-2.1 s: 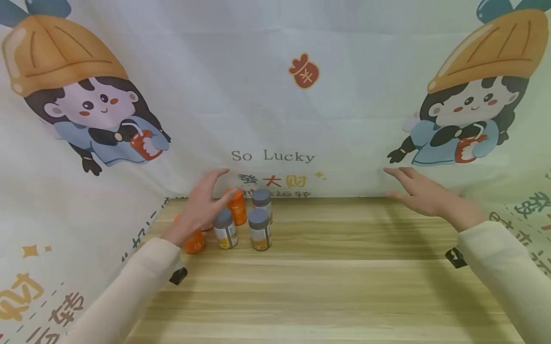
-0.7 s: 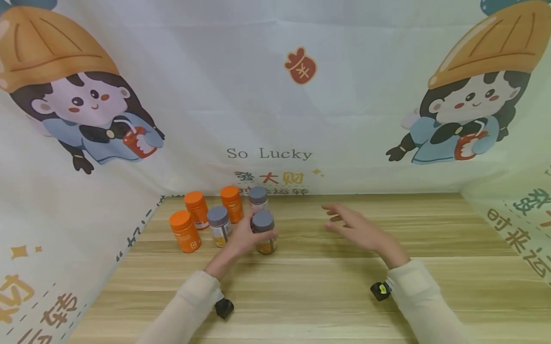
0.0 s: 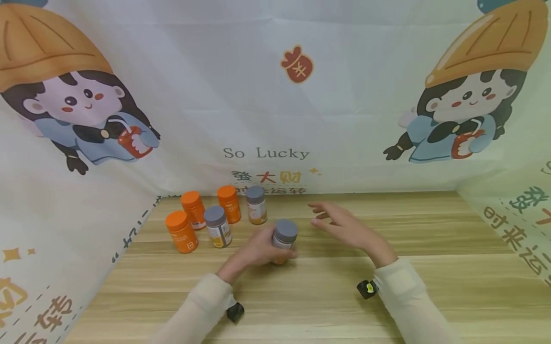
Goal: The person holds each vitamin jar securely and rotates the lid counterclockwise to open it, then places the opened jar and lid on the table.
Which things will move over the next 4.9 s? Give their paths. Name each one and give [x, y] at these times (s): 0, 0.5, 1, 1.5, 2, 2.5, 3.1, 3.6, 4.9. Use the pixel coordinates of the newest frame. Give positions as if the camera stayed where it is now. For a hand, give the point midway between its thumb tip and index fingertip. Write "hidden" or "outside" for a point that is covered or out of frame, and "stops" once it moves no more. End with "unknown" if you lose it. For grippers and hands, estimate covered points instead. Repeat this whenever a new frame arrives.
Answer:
gray vitamin jar with white label: [282, 246] [294, 245] [299, 249] [299, 251] stops
gray lid with orange inside: [286, 229] [302, 233] [307, 232] [309, 234] stops
left hand: [285, 234] [297, 239] [302, 242] [299, 250] stops
right hand: [302, 209] [294, 216] [298, 230] [299, 234] [299, 233] [300, 235] [296, 238] [302, 236] [298, 239]

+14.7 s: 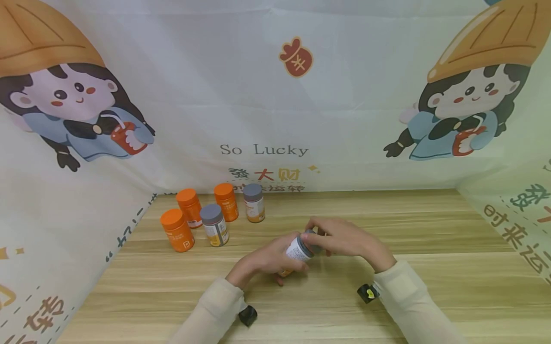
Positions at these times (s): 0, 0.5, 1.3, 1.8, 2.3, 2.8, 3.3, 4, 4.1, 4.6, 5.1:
gray vitamin jar with white label: [296, 253] [296, 254] [296, 254] [297, 253] [299, 253] [311, 240] [348, 228] [386, 214] stops
gray lid with orange inside: [312, 240] [313, 240] [313, 241] [313, 237] [329, 228] [361, 210] [404, 198] [417, 202] [416, 206] [408, 215] [402, 224]
left hand: [299, 251] [299, 251] [299, 251] [299, 252] [301, 252] [312, 234] [334, 223] [366, 209] [367, 209] [356, 219] [324, 218]
right hand: [295, 233] [296, 233] [297, 231] [299, 236] [313, 225] [344, 206] [379, 195] [395, 195] [393, 199] [387, 209] [381, 217]

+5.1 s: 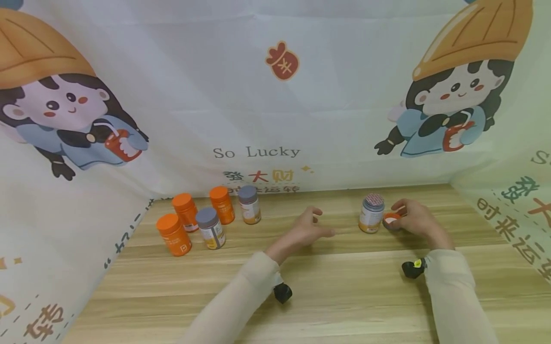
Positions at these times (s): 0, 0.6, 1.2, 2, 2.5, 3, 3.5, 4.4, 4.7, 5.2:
gray vitamin jar with white label: [251, 208] [251, 208] [251, 208] [250, 205] [259, 209] [282, 239] [290, 254] stops
gray jar lid: [248, 193] [248, 193] [248, 193] [248, 193] [260, 196] [287, 222] [296, 237] stops
left hand: [319, 217] [263, 206] [245, 204] [250, 198] [260, 206] [287, 236] [291, 249] [292, 251] [293, 255] [293, 257]
right hand: [376, 214] [387, 199] [345, 191] [320, 213] [315, 216] [298, 221] [285, 233] [295, 234] stops

